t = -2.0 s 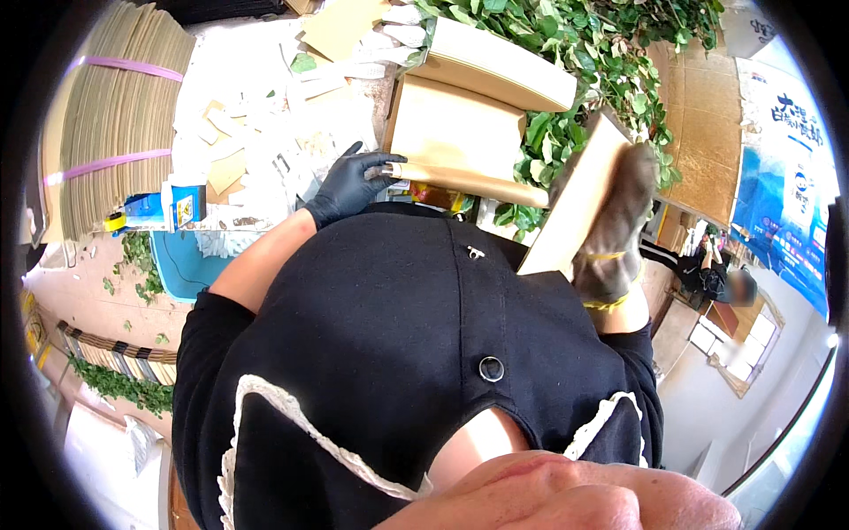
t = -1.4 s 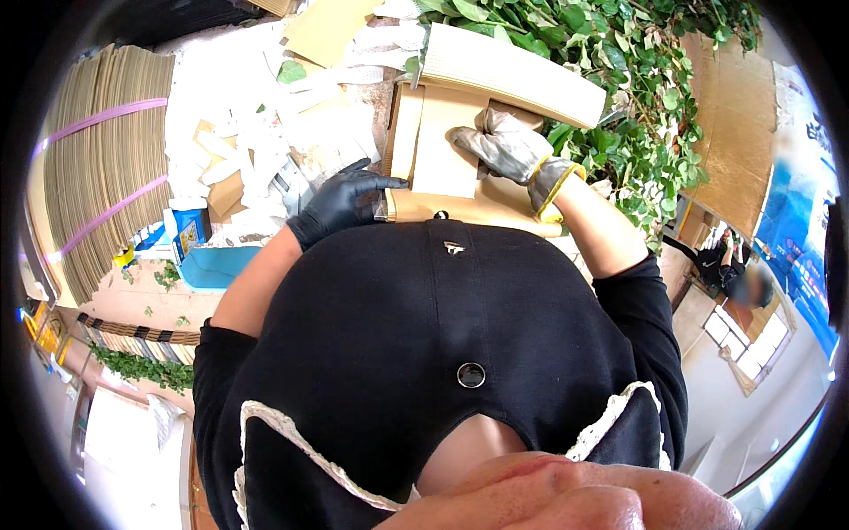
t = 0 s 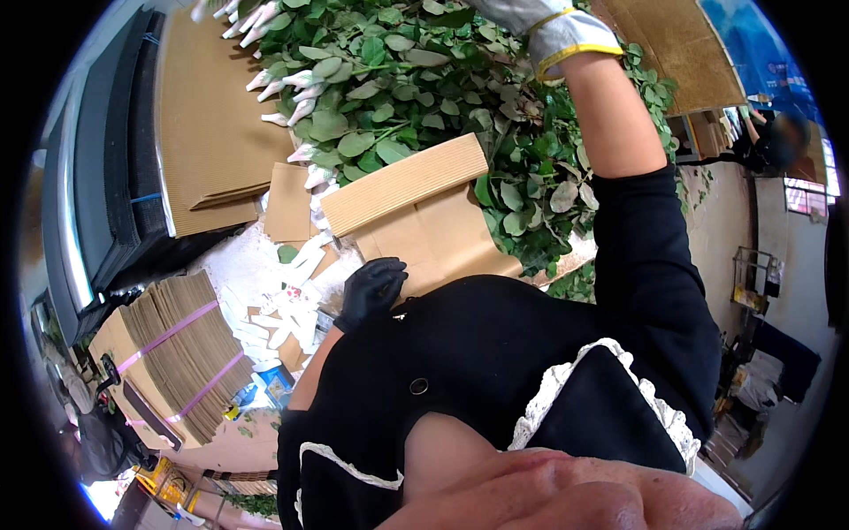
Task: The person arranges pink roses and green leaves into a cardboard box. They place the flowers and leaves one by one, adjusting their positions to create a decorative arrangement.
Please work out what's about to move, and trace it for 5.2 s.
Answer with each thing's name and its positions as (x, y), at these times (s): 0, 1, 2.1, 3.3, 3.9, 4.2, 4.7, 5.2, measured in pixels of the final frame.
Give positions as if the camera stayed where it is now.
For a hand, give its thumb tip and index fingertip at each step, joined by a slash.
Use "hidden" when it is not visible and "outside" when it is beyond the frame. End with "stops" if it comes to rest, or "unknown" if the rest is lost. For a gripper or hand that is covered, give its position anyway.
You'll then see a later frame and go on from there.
leafy pink rose stem: hidden (412, 129) (434, 272) (434, 272) (434, 272) (434, 272) hidden hidden
leafy pink rose stem: hidden hidden (385, 128) (453, 236) stops
rose stem with white net sleeve: hidden hidden hidden hidden (378, 109) (401, 89) (406, 71) (395, 65)
left hand: (400, 282)/(403, 276) (384, 277)/(388, 269) (399, 295)/(408, 269) (399, 284)/(402, 254) (398, 303)/(394, 260) (398, 304)/(393, 261) (397, 294)/(394, 253) (397, 295)/(397, 262)
right hand: outside (527, 111)/(501, 76) (451, 111)/(435, 98) (439, 122)/(436, 112) (438, 105)/(433, 94) (520, 4)/(519, 1) (480, 122)/(478, 115) (452, 40)/(448, 36)

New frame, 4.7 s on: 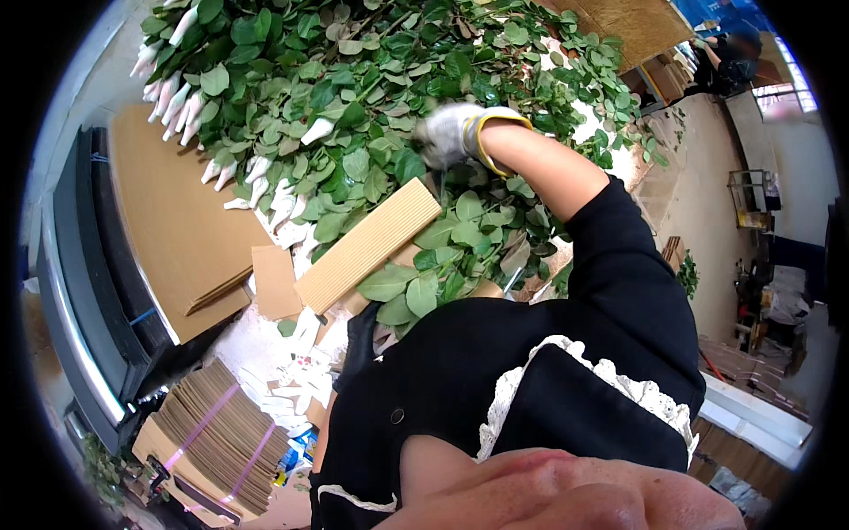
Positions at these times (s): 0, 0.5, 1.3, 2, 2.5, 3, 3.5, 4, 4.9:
rose stem with white net sleeve: (342, 122) (327, 122) (355, 200) (355, 200) (355, 200) hidden hidden hidden hidden
bunch of net-sleeved roses: hidden hidden (312, 161) (327, 146) (327, 165) (303, 149) (323, 201) (314, 215) (314, 215)
right hand: (429, 149)/(426, 142) (374, 79)/(370, 75) (353, 129)/(336, 106) (395, 120)/(383, 111) (369, 114)/(372, 109) (336, 89)/(325, 83) (378, 173)/(363, 153) (325, 77)/(321, 74) (398, 148)/(389, 145)

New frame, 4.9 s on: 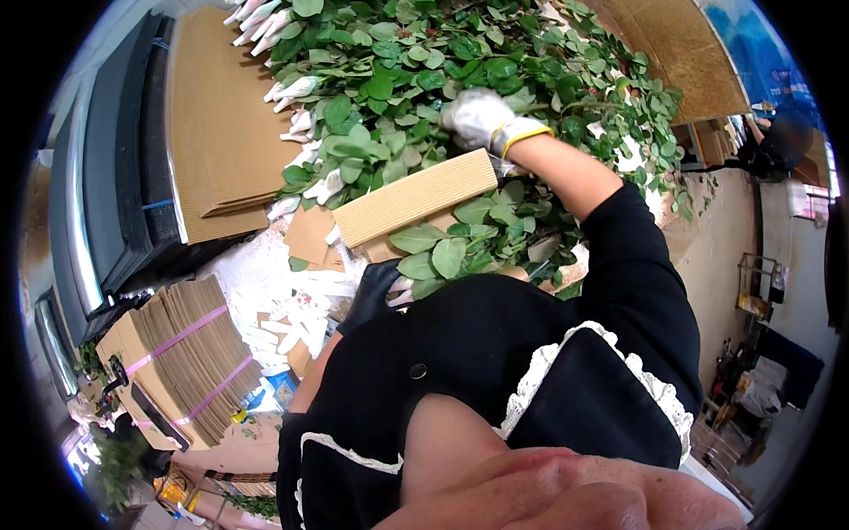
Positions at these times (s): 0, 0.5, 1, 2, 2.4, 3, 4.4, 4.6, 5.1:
leafy pink rose stem: (411, 113) (398, 38) (447, 62) (468, 235) (468, 235) (468, 235) (468, 235) hidden hidden
left hand: (410, 303)/(407, 265) (413, 302)/(412, 264) (413, 303)/(406, 265) (414, 294)/(414, 270) (412, 292)/(410, 266) (418, 292)/(410, 254) (409, 271)/(402, 237) (410, 278)/(406, 243) (392, 239)/(383, 237)
right hand: (461, 122)/(453, 118) (479, 77)/(476, 59) (464, 71)/(466, 68) (384, 83)/(373, 71) outside (399, 23)/(396, 15) (547, 200)/(539, 173) (455, 273)/(418, 261) (456, 267)/(415, 250)

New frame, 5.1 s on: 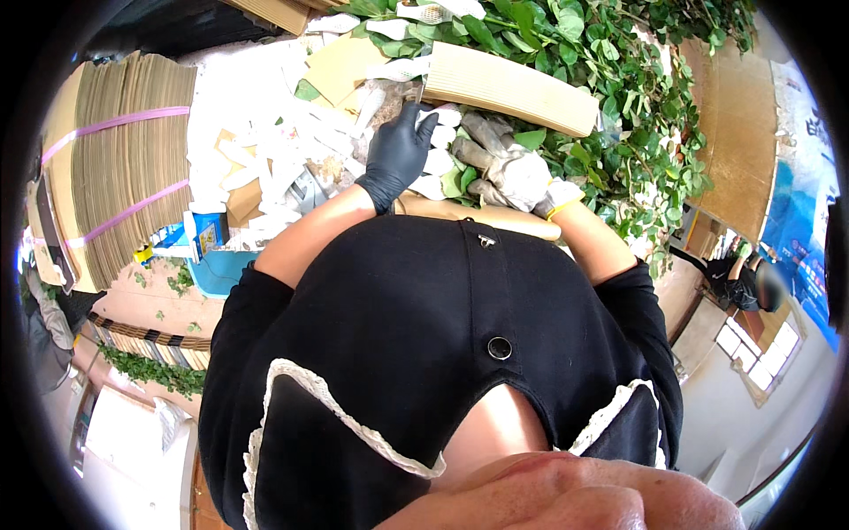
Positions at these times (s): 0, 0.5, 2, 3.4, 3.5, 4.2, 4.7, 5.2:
rose stem with white net sleeve: hidden hidden hidden (495, 32) (495, 32) (476, 18) (745, 335) hidden
left hand: (436, 120)/(423, 113) (314, 105)/(314, 104) (424, 182)/(446, 158) (439, 151)/(456, 128) (439, 151)/(456, 128) (438, 160)/(449, 125) (434, 149)/(449, 115) (436, 153)/(445, 115)
right hand: (477, 185)/(453, 144) (480, 179)/(457, 141) (470, 161)/(467, 146) unknown

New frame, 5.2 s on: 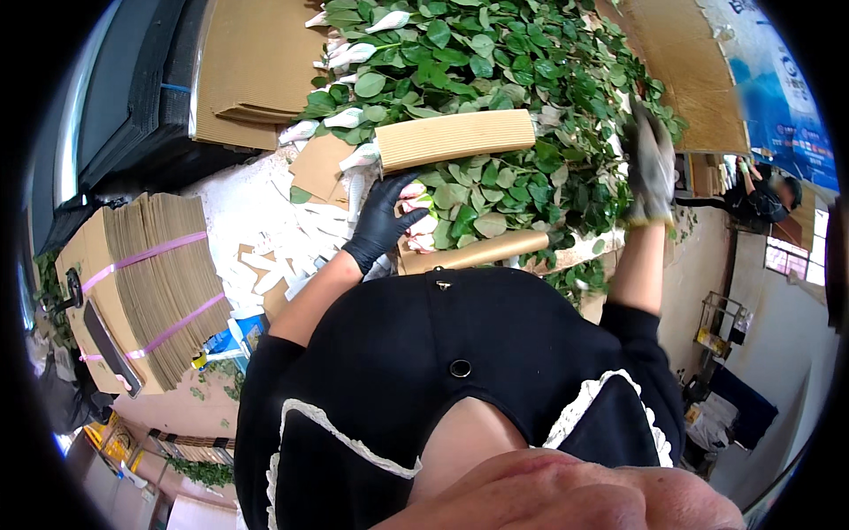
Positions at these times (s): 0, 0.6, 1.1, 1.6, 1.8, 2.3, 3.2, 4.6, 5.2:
leafy pink rose stem: hidden hidden hidden hidden hidden outside (478, 174) (430, 180) (442, 171)
white foam net sleeve: hidden hidden hidden hidden hidden hidden (432, 182) (367, 232) hidden
left hand: (422, 212)/(416, 177) (414, 215)/(414, 181) (419, 216)/(416, 182) (422, 222)/(420, 187) (418, 224)/(416, 189) (414, 217)/(414, 183) (404, 178)/(404, 173) (403, 205)/(404, 179) (430, 245)/(429, 204)
right hand: (623, 132)/(621, 118) outside (473, 15)/outside outside outside outside (491, 184)/(501, 178) (404, 238)/(391, 199) (445, 199)/(446, 196)

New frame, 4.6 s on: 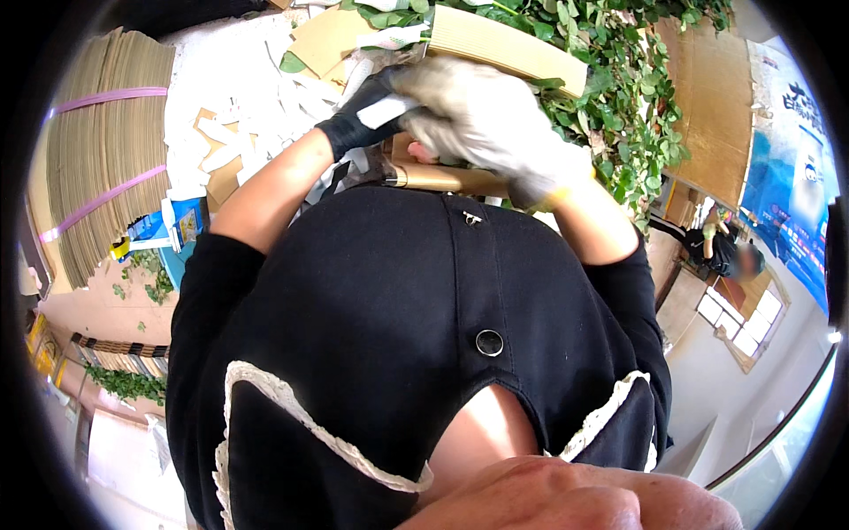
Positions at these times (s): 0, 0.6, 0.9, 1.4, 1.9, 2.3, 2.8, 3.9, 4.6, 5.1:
corrugated cardboard sheet: hidden hidden hidden hidden hidden (516, 134) (472, 143) stops
small brown cardboard rectangle: (329, 40) (329, 40) (329, 40) (329, 40) (329, 40) (329, 40) (311, 45) (375, 56) (446, 121) (442, 120)
small brown cardboard rectangle: hidden hidden hidden hidden hidden hidden hidden (312, 51) (330, 46) (334, 48)
left hand: (409, 108)/(420, 81) (421, 160)/(436, 115) (422, 149)/(444, 103) (423, 144)/(438, 110) (358, 135)/(367, 116) (363, 118)/(368, 100) (437, 69)/(434, 48) (416, 59)/(418, 49) (401, 76)/(390, 60) (416, 154)/(451, 87)
right hand: (425, 132)/(428, 83) (459, 116)/(460, 114) (461, 127)/(468, 120) (460, 143)/(467, 141) (504, 239)/(498, 229) (505, 197)/(495, 176) (331, 61)/(324, 50) (431, 32)/(441, 13) (481, 98)/(485, 104) (486, 135)/(491, 130)

